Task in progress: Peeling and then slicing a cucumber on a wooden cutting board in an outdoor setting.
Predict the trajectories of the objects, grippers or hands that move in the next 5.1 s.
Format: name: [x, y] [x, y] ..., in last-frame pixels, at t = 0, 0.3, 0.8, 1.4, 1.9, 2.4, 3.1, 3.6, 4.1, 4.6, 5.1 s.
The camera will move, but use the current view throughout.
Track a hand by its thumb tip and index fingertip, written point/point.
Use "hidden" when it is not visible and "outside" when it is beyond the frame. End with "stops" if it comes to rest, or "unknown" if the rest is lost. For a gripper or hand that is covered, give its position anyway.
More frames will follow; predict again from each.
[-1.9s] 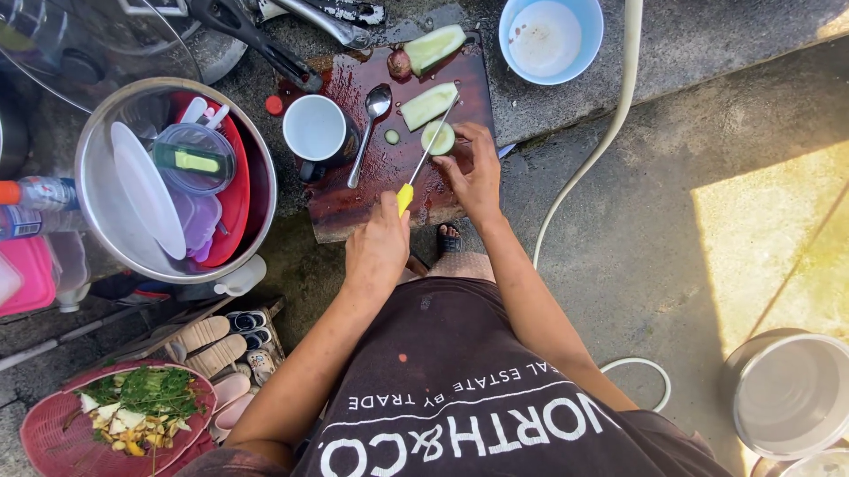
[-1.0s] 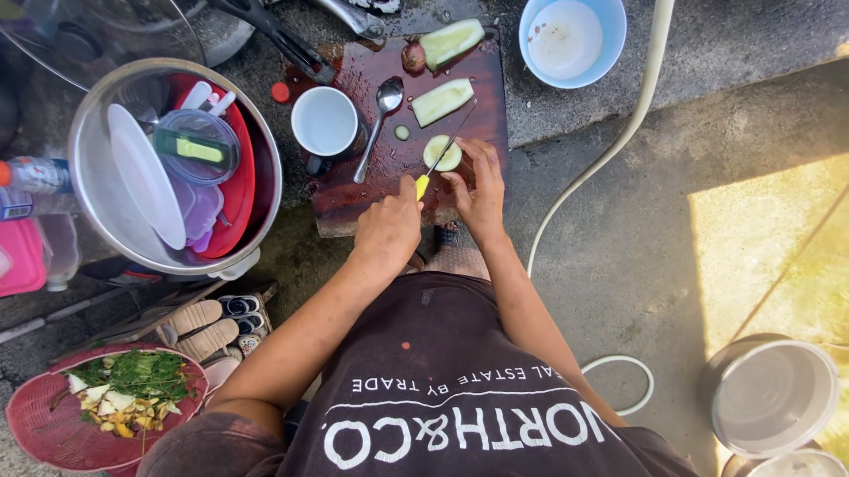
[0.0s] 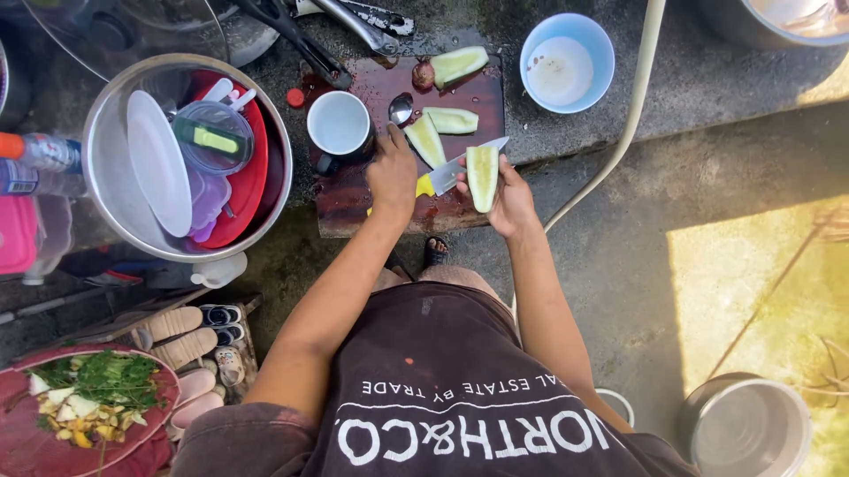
metal spoon: [397, 122] [390, 139] [199, 271] outside outside outside outside [19, 445] [155, 329] [320, 232] [289, 232]
cucumber half: [482, 178] [474, 185] [324, 248] [42, 422] [24, 438] [36, 418] [28, 418] [79, 401] [249, 310] [377, 166] [407, 145]
cucumber half: [424, 140] [424, 140] [424, 140] [424, 140] [424, 140] [424, 140] [424, 140] [424, 140] [424, 140] [424, 140] [435, 120]
left hand: [397, 149]/[386, 126] [389, 157]/[385, 156] [218, 285]/[217, 278] outside outside outside/[6, 466] outside [22, 444]/[24, 431] [163, 334]/[167, 319] [324, 241]/[324, 236] [291, 242]/[294, 240]
right hand: [505, 155]/[470, 153] [489, 158]/[458, 169] [301, 226]/[287, 249] outside outside outside/[14, 438] outside/[2, 435] [33, 405]/[53, 419] [221, 310]/[228, 303] [376, 161]/[385, 146] [434, 135]/[441, 120]

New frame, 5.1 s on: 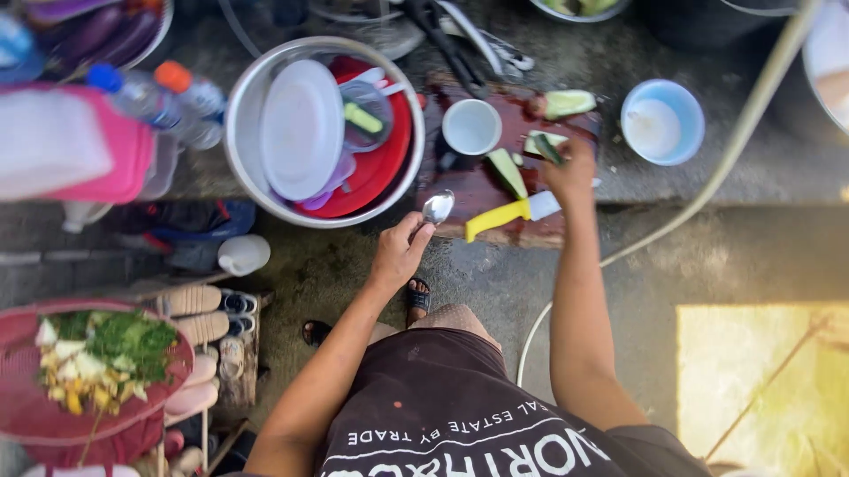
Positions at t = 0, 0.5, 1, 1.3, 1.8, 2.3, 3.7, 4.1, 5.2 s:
metal spoon: [431, 216] [180, 343] outside outside outside outside [498, 160] stops
black mug with white interior: [470, 130] [470, 130] hidden hidden hidden hidden [487, 124] [479, 126] [511, 101]
cucumber half: [568, 102] [568, 102] [568, 102] [568, 102] [568, 102] [568, 102] [568, 102] [568, 102] [550, 111]
cucumber half: [548, 150] [238, 320] [63, 384] [57, 391] [52, 374] [76, 357] [571, 188] [532, 148] [537, 154]
left hand: [427, 226]/[423, 226] [189, 339]/[193, 345] outside outside outside [3, 415]/[20, 403] [491, 154]/[477, 133] [487, 131]/[468, 101] [511, 101]/[494, 100]
right hand: [547, 162]/[556, 151] [208, 295]/[203, 318] [20, 376]/[23, 397] outside/[11, 408] outside/[18, 388] [21, 363]/[35, 361] [566, 197]/[579, 175] [545, 150]/[549, 136] [572, 109]/[577, 80]

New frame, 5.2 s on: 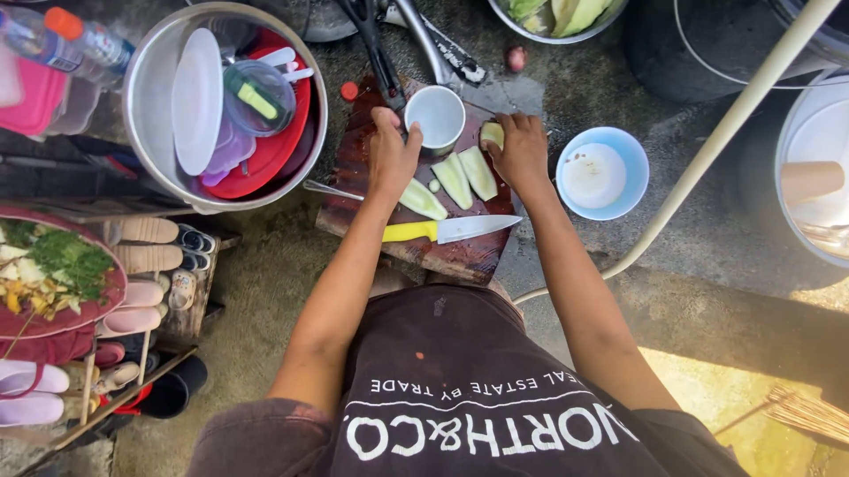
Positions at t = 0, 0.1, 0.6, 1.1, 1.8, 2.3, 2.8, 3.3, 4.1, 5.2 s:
yellow-handled knife: [444, 231] [444, 231] [444, 231] [444, 231] [444, 231] [437, 235] [441, 226] [435, 176] [452, 192] [454, 194]
black mug with white interior: [434, 121] [424, 133] [377, 133] [386, 107] stops
cucumber half: [479, 174] [479, 174] [479, 174] [479, 174] [479, 174] [479, 174] [483, 168] [501, 209] [488, 198] [481, 201]
black tongs: [377, 56] [377, 56] [369, 16] [425, 33] [439, 70] [439, 70] [439, 70] [439, 70] [439, 70] hidden
left hand: [413, 125]/[393, 121] [403, 134]/[382, 120] [349, 140]/[335, 121] [361, 112]/[333, 90] [368, 77]/[343, 41] [395, 231]/[391, 199] [426, 231]/[419, 212] [423, 189]/[420, 163] [440, 220]/[439, 195] [451, 211]/[444, 200]
right hand: [488, 146]/[498, 116] [480, 127]/[491, 103] [394, 99]/[381, 75] [445, 59]/[439, 22] outside [468, 207]/[470, 199] [483, 189]/[498, 166] [507, 220]/[516, 214] [490, 211]/[505, 198] [484, 208]/[494, 195]

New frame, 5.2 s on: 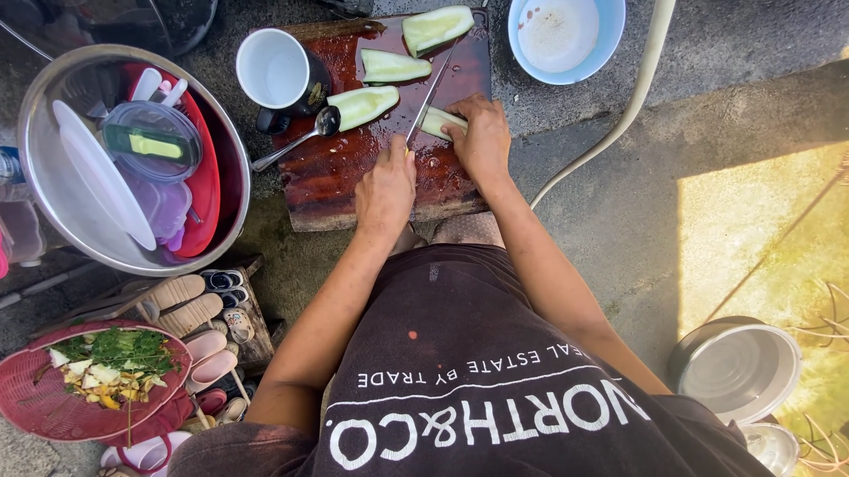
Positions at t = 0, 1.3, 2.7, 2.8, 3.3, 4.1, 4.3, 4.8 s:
yellow-handled knife: [415, 126] [421, 129] [426, 133] [421, 132] [427, 136] [423, 136] [430, 134] [430, 139]
left hand: [411, 153]/[399, 144] [414, 153]/[404, 144] [418, 161]/[405, 150] [419, 158]/[408, 149] [419, 161]/[407, 153] stops

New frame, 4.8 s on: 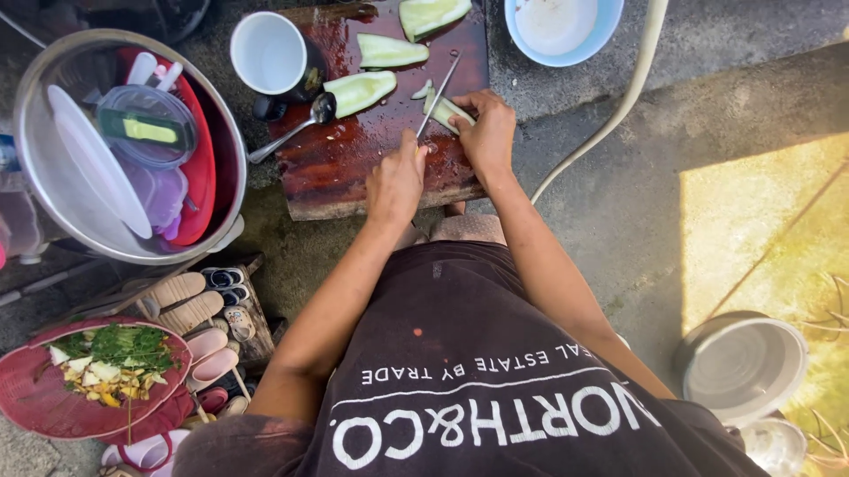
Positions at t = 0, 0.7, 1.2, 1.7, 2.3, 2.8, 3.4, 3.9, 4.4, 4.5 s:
left hand: [422, 146]/[408, 140] [423, 145]/[409, 134] [417, 154]/[403, 141] [428, 139]/[412, 129] [413, 161]/[400, 155] [420, 150]/[408, 146] [424, 156]/[410, 147] stops
right hand: [451, 118]/[458, 100] [452, 115]/[456, 96] [453, 115]/[458, 95] [451, 116]/[458, 97] [448, 141]/[451, 119] stops

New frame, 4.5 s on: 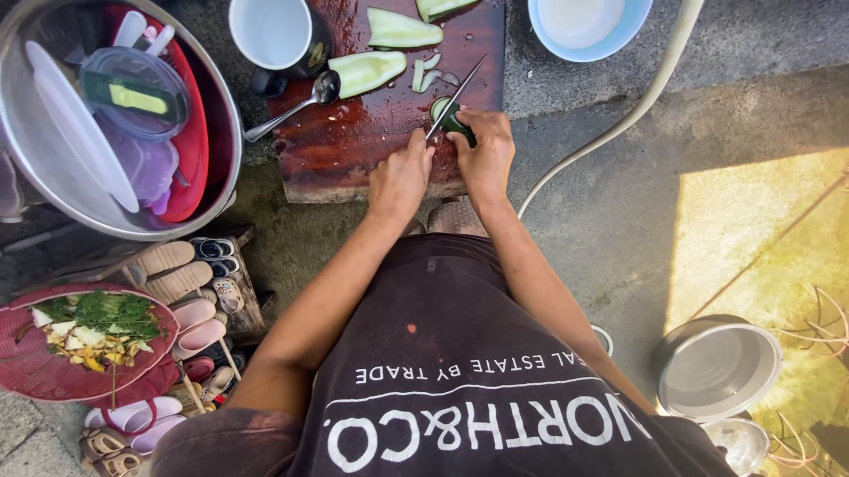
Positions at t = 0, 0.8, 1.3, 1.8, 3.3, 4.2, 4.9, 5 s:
cucumber half: [456, 122] [454, 118] [454, 119] [454, 119] [457, 122] [439, 110] stops
right hand: [450, 135]/[461, 116] [453, 135]/[460, 113] [453, 135]/[462, 115] [453, 133]/[463, 116] [460, 133]/[469, 127] [448, 120]/[447, 112] stops

